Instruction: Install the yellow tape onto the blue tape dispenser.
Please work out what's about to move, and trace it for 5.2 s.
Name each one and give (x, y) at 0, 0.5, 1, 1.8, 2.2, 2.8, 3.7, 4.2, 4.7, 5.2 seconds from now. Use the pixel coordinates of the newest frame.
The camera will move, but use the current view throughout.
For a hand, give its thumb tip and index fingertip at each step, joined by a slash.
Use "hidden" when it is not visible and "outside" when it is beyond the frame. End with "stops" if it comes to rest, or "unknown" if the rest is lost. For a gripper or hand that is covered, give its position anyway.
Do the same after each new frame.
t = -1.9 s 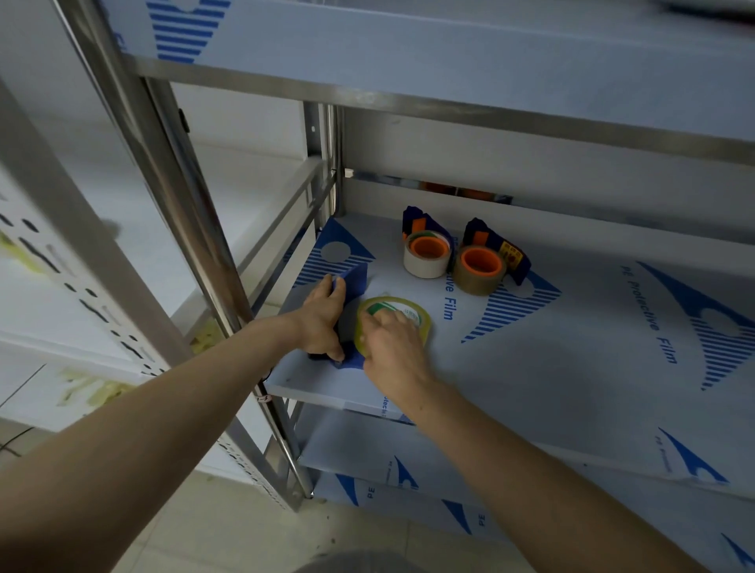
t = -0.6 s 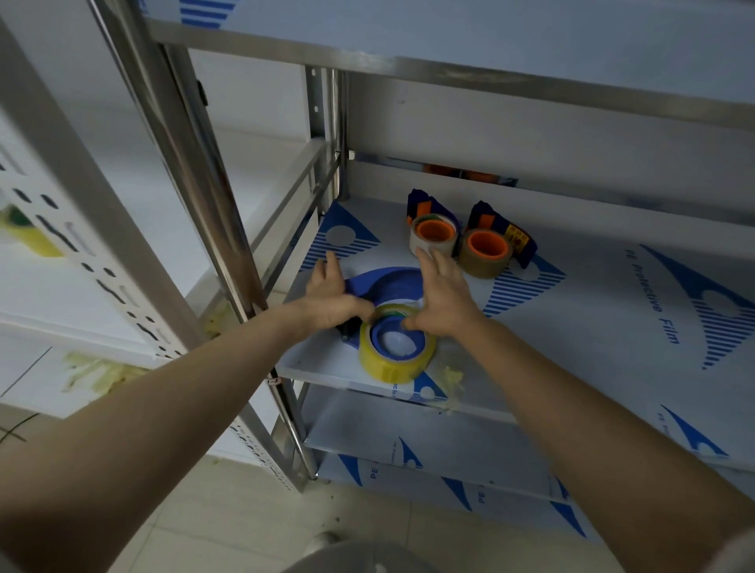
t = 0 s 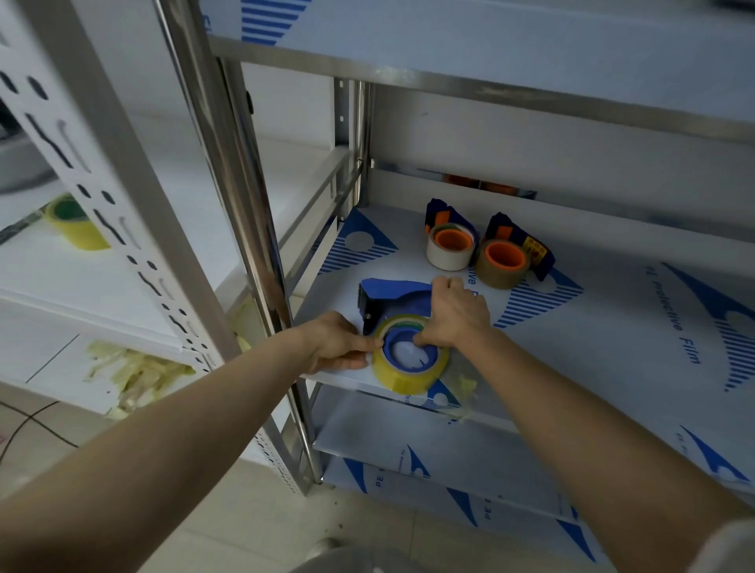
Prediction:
yellow tape roll: (409, 354) (398, 329) (390, 339) (414, 283) (439, 291) (430, 292) (433, 290) (428, 294) (434, 292) (441, 295)
blue tape dispenser: (398, 310) (410, 290) (408, 298) (424, 329) (431, 332) (433, 338) stops
left hand: (387, 345)/(373, 341) (398, 332)/(398, 324) (374, 324)/(367, 324) (412, 245)/(418, 257) (441, 275)/(449, 273) (433, 274)/(437, 274) (433, 281)/(438, 275) (433, 274)/(434, 274) (439, 282)/(444, 275) (458, 271)/(460, 279)
right hand: (412, 343)/(435, 293) (408, 324)/(448, 295) (402, 324)/(450, 301) (424, 295)/(422, 317) (459, 256)/(437, 269) (436, 294)/(427, 277) (439, 260)/(432, 271) (436, 281)/(438, 277) (444, 254)/(445, 244) (462, 237)/(459, 234)

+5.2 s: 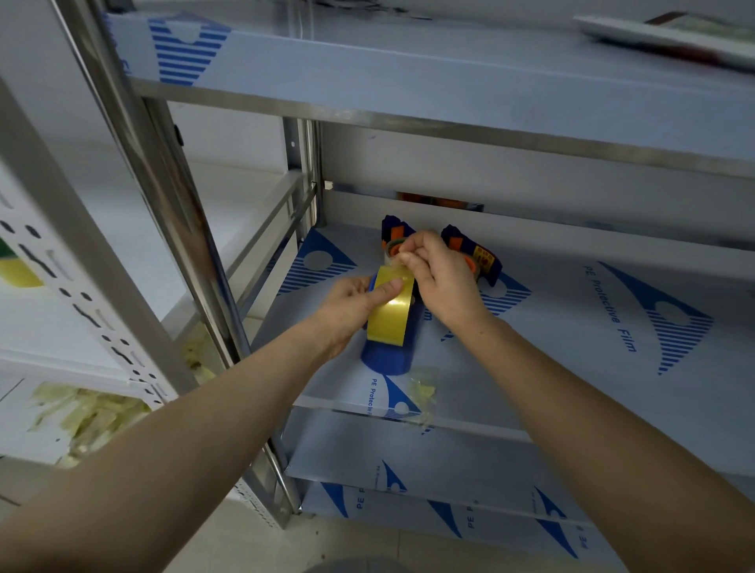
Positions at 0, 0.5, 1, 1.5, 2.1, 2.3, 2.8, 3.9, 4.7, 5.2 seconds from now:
yellow tape roll: (390, 306) (393, 304) (390, 304) (388, 318) (395, 323) (396, 320) (404, 324) (409, 333) (400, 350) (380, 350)
blue tape dispenser: (389, 346) (389, 339) (392, 338) (399, 340) (398, 309) (398, 305) (404, 307) (420, 308) (407, 336) (390, 348)
left hand: (403, 282)/(407, 289) (402, 271)/(401, 291) (410, 283)/(405, 297) (396, 286)/(392, 304) (412, 334)/(411, 323) (415, 328)/(409, 323) (423, 333)/(417, 329) (432, 315)/(414, 328) (424, 328)/(407, 343) (397, 350)/(390, 340)
right hand: (405, 250)/(402, 247) (415, 244)/(410, 239) (426, 240)/(423, 238) (425, 259)/(421, 258) (443, 279)/(419, 278) (412, 283)/(413, 275) (430, 286)/(429, 282) (456, 318)/(458, 312) (452, 322)/(445, 316) (423, 317)/(422, 308)

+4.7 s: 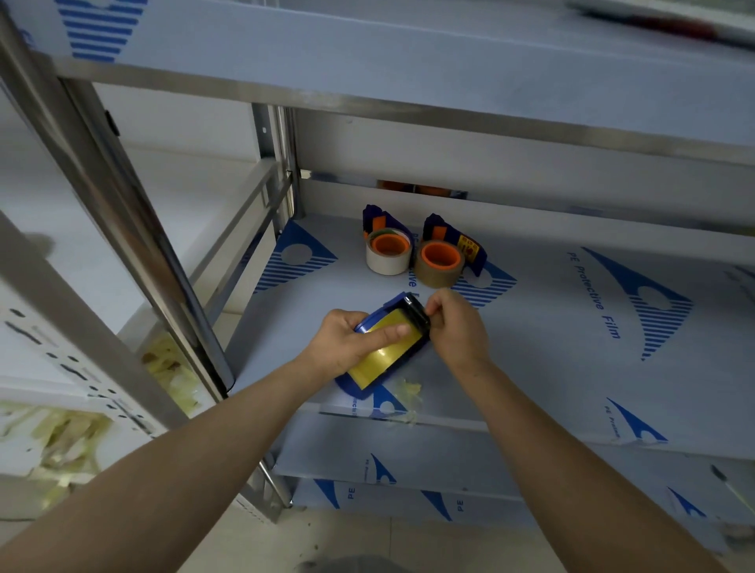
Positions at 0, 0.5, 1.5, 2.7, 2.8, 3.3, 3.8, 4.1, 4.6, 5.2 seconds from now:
yellow tape roll: (382, 348) (362, 349) (360, 348) (351, 350) (352, 351) (351, 349) (347, 346) (345, 349) (337, 351) (327, 347)
blue tape dispenser: (389, 336) (372, 347) (370, 343) (370, 343) (370, 343) (367, 339) (365, 336) (366, 337) (362, 334) (352, 313)
left hand: (407, 327)/(389, 342) (379, 349)/(372, 338) (383, 347)/(365, 345) (347, 317)/(344, 342) (354, 325)/(345, 344) (353, 315)/(340, 344) (348, 310)/(336, 340) (341, 314)/(329, 345) (326, 316)/(329, 343) (325, 291)/(331, 321)
right hand: (436, 317)/(429, 311) (406, 313)/(405, 303) (412, 298)/(405, 299) (413, 296)/(409, 304) (414, 298)/(411, 306) (421, 283)/(421, 299) (420, 269)/(417, 278) (413, 305)/(414, 306) (398, 322)/(394, 323) (370, 272)/(370, 272)

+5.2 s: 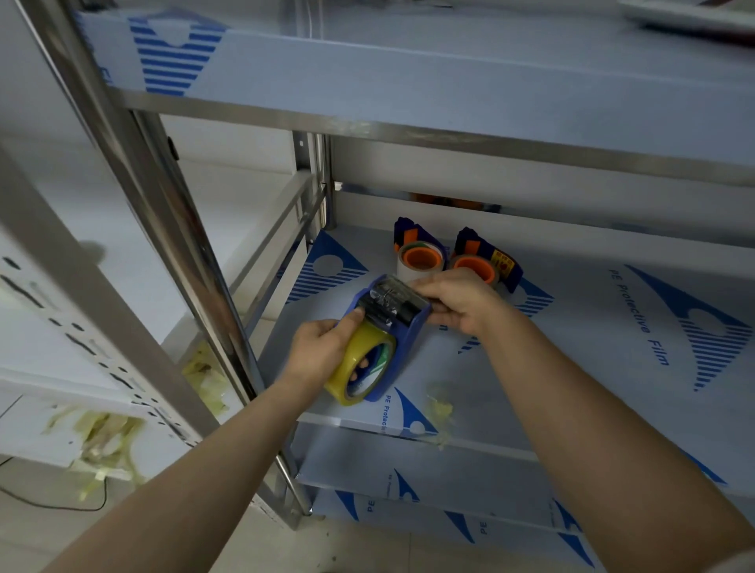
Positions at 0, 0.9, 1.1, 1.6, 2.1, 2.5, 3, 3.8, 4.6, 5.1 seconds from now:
yellow tape roll: (360, 364) (367, 367) (366, 366) (371, 366) (368, 357) (353, 346) (365, 348) (374, 352) (377, 348) (380, 356)
blue tape dispenser: (387, 331) (397, 335) (394, 334) (400, 335) (384, 320) (374, 311) (388, 313) (395, 330) (396, 319) (396, 336)
left hand: (360, 308)/(365, 338) (368, 317)/(368, 344) (367, 315)/(367, 342) (379, 317)/(377, 345) (354, 316)/(359, 338) (340, 297)/(340, 317) (358, 300)/(361, 322) (384, 297)/(372, 337) (368, 305)/(372, 323) (362, 308)/(366, 330)
right hand: (405, 289)/(405, 289) (414, 264)/(421, 294) (410, 273)/(415, 283) (422, 285)/(431, 291) (455, 343)/(463, 348) (450, 360)/(439, 357) (437, 402)/(445, 402) (389, 277)/(402, 283) (406, 257)/(418, 260) (380, 272)/(381, 265)

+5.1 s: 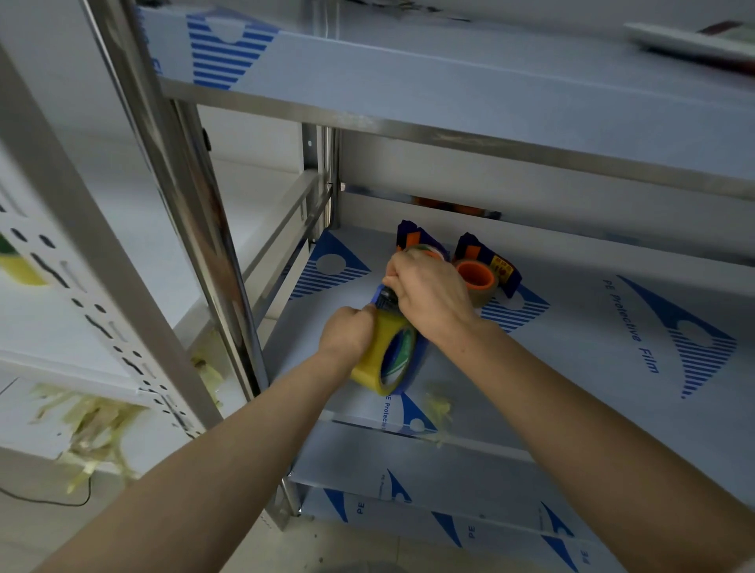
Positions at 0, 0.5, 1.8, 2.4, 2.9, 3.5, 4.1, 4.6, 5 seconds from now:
yellow tape roll: (385, 352) (382, 352) (370, 341) (366, 358) (366, 350) (371, 346) stops
blue tape dispenser: (400, 333) (404, 323) (394, 323) (398, 335) (398, 324) (403, 318) (403, 314) (404, 315) (397, 306)
left hand: (368, 305)/(371, 326) (388, 295)/(375, 326) (404, 296)/(368, 323) (376, 318)/(372, 333) (367, 308)/(366, 329) (370, 306)/(367, 328) (373, 300)/(371, 320) (373, 302)/(372, 320) (358, 293)/(362, 318)
right hand: (388, 270)/(389, 263) (405, 258)/(410, 261) (410, 255)/(414, 254) (433, 259)/(437, 268) (410, 300)/(409, 304) (417, 253)/(409, 270) (421, 264)/(407, 284) (417, 260)/(403, 279) (434, 253)/(404, 265)

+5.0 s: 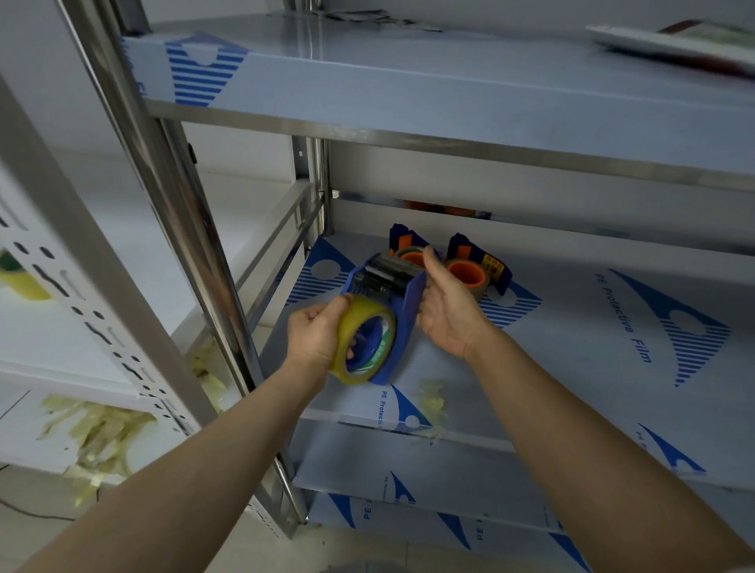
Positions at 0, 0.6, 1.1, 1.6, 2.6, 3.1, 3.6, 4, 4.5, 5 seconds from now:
yellow tape roll: (362, 339) (371, 325) (414, 326) (480, 332) outside outside outside outside outside outside
blue tape dispenser: (386, 305) (389, 296) (432, 300) (502, 309) outside outside outside outside outside outside
left hand: (348, 294)/(353, 318) (337, 298)/(356, 311) (401, 328)/(394, 325) (470, 333)/(463, 329) outside outside outside outside outside outside
right hand: (419, 253)/(392, 266) (380, 338)/(380, 297) (423, 329)/(431, 323) (488, 344)/(502, 331) outside outside outside outside outside outside

